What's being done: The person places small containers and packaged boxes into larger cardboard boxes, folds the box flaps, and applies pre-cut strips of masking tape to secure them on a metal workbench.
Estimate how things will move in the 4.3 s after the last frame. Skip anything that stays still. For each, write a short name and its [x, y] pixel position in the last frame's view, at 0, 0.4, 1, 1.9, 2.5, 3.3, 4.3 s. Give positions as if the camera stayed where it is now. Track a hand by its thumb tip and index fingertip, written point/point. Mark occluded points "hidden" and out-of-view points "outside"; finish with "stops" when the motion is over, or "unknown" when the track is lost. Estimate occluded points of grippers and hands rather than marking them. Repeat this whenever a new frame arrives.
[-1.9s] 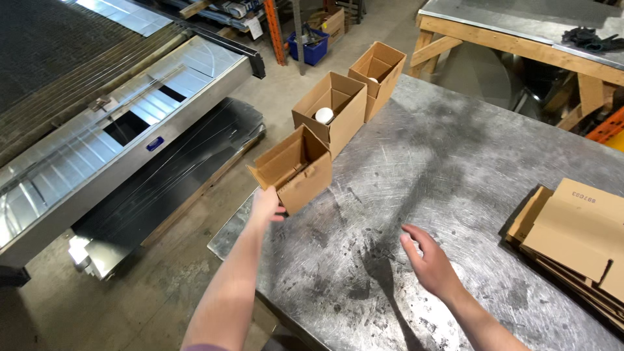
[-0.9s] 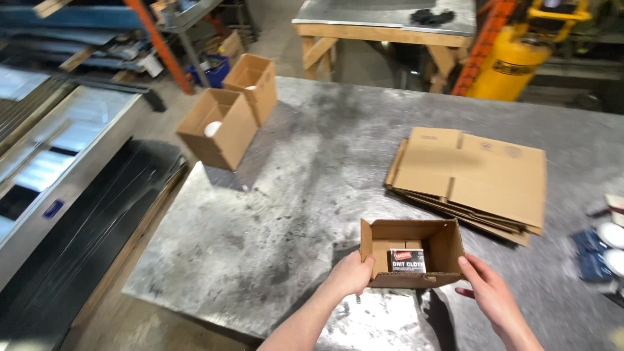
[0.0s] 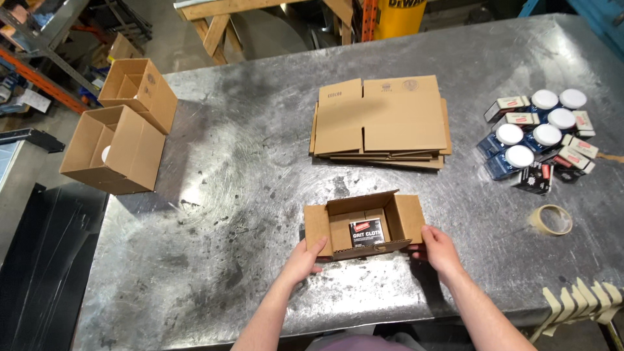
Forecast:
small brown cardboard box: [363, 226] [360, 223] [353, 221] [347, 227] [337, 229] [334, 232] [368, 237]
grit cloth package: [366, 232] [366, 230] [364, 234] [384, 213] [592, 189] [582, 184] [584, 188]
left hand: [328, 236]/[325, 241] [330, 237]/[328, 233] [326, 235]/[324, 234] [323, 236]/[316, 237] [311, 238]/[302, 239] [313, 240]/[298, 243] [288, 223]/[317, 230]
right hand: [428, 227]/[422, 227] [385, 218]/[383, 213] [354, 239]/[361, 209] [396, 226]/[389, 206] [589, 200]/[602, 184] [579, 195]/[601, 183] [418, 182]/[398, 206]

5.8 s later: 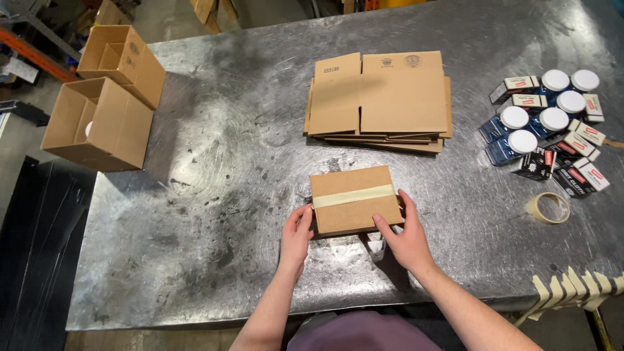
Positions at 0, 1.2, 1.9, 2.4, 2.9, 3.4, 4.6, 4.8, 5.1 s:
small brown cardboard box: [355, 201] [350, 190] stops
masking tape strip: [353, 196] [359, 186] [427, 177] [461, 204] [501, 231] [480, 270] [555, 326] [554, 323] [541, 318]
left hand: [308, 210]/[311, 204] [357, 202]/[355, 196] [345, 208]/[341, 199] [343, 209]/[341, 200] [370, 220]/[371, 204] [443, 229]/[442, 225] [508, 282]/[516, 273] [522, 283]/[529, 272] [516, 283]/[515, 267]
right hand: [375, 216]/[400, 193] [352, 204]/[349, 194] [437, 174]/[429, 176] [489, 209]/[484, 209] [495, 240]/[491, 226] [469, 320]/[461, 296] outside outside [510, 346]/[507, 346]

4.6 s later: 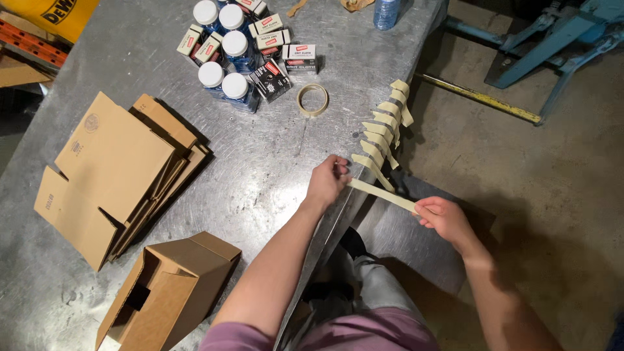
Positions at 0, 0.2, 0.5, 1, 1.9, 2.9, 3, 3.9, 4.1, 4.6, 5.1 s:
small brown cardboard box: [168, 292] [168, 292] [168, 292] [168, 292] [168, 292] [173, 296] [165, 300] [207, 291] [206, 283] [191, 316] [195, 310]
masking tape strip: [382, 194] [384, 188] [382, 187] [359, 177] stops
left hand: [350, 182]/[348, 170] [359, 169]/[355, 158] [360, 171]/[350, 160] [339, 167]/[329, 172] outside [142, 334]/[108, 335] [127, 344]/[106, 337] outside outside outside outside
right hand: [416, 208]/[416, 206] [414, 206]/[416, 204] [404, 208]/[406, 206] [383, 222]/[396, 223] [181, 249]/[191, 236] [166, 272]/[192, 239] [158, 276]/[186, 254] [222, 197]/[210, 205] [215, 203]/[201, 212] [225, 267]/[215, 232] [228, 272]/[227, 255]

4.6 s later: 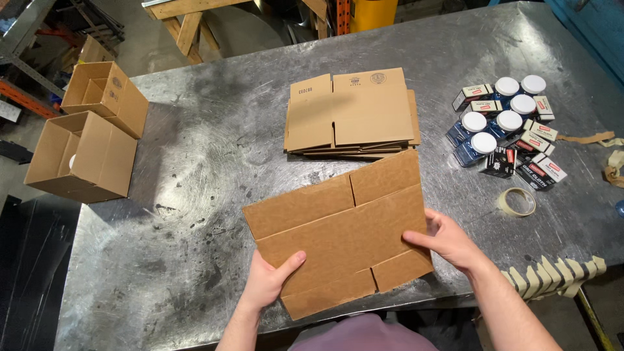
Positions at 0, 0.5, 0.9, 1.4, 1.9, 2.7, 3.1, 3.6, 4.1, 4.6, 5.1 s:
small brown cardboard box: [339, 235] [341, 234] [350, 213] [349, 196] [320, 210] [347, 134] [365, 112] [361, 114] [365, 111] [363, 105] [363, 105]
left hand: [303, 252]/[294, 229] [305, 243]/[300, 227] [306, 247]/[299, 228] [301, 230]/[294, 211] [359, 257]/[331, 215] [311, 213]/[304, 203] [282, 238]/[271, 225] [270, 248]/[259, 234] [233, 245]/[224, 239] [100, 198]/[113, 215] [85, 179]/[92, 182]
right hand: [404, 234]/[406, 207] [395, 238]/[395, 227] [397, 226]/[398, 216] [392, 209]/[389, 201] [334, 232]/[330, 207] [386, 159]/[386, 154] [391, 122]/[408, 120] [358, 126]/[361, 124] [346, 125]/[359, 128] [266, 190]/[272, 175] [295, 237]/[298, 234]

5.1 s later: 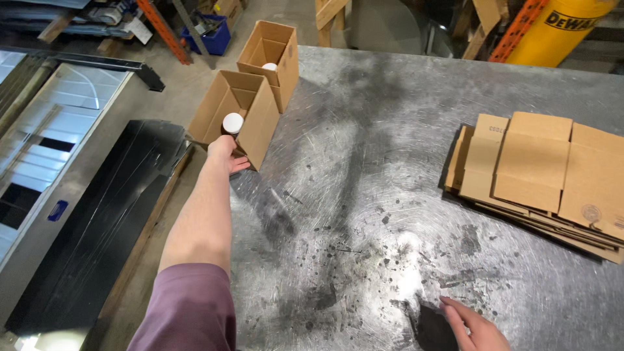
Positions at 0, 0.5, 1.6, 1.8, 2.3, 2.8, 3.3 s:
larger tan cardboard box: [235, 117] [239, 135] [523, 306] [531, 310] [513, 301] stops
blue jar with white lid: [232, 125] [238, 138] [518, 303] [525, 308] [521, 304] [490, 288] [517, 301]
left hand: [231, 142]/[231, 145] [212, 176]/[209, 170] [433, 300]/[430, 290] [444, 299]/[441, 291] [457, 309]/[440, 284] [452, 302]/[439, 278] [453, 303]/[436, 274]
right hand: [446, 306]/[439, 296] [459, 313]/[445, 304] outside/[605, 345] outside [539, 324]/[539, 294] [482, 307]/[493, 265] [508, 317]/[520, 277]

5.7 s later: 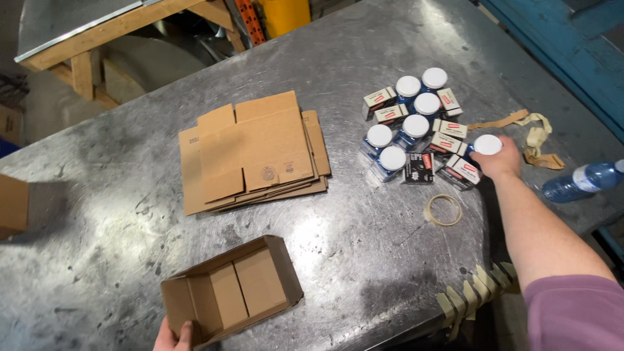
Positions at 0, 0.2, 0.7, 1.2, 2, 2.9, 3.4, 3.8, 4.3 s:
larger tan cardboard box: [232, 291] [236, 286] [244, 282] [226, 305] [238, 279] stops
blue jar with white lid: [485, 148] [484, 145] [459, 167] stops
masking tape strip: hidden hidden hidden hidden [237, 273] [236, 275] [240, 271] [255, 261] [247, 266]
left hand: [186, 335]/[180, 324] [191, 321]/[187, 314] [194, 317]/[191, 291] outside/[167, 317] [201, 334]/[194, 311] [191, 300]/[187, 288] [193, 304]/[185, 292] [203, 304]/[187, 278] [249, 289]/[241, 267]
right hand: [470, 153]/[500, 136] [468, 142]/[503, 125] [298, 243]/[294, 248] [277, 279]/[278, 264] [297, 284]/[301, 273] [286, 277]/[292, 253] [296, 255]/[299, 250] [298, 250]/[300, 248] [293, 252]/[296, 248]

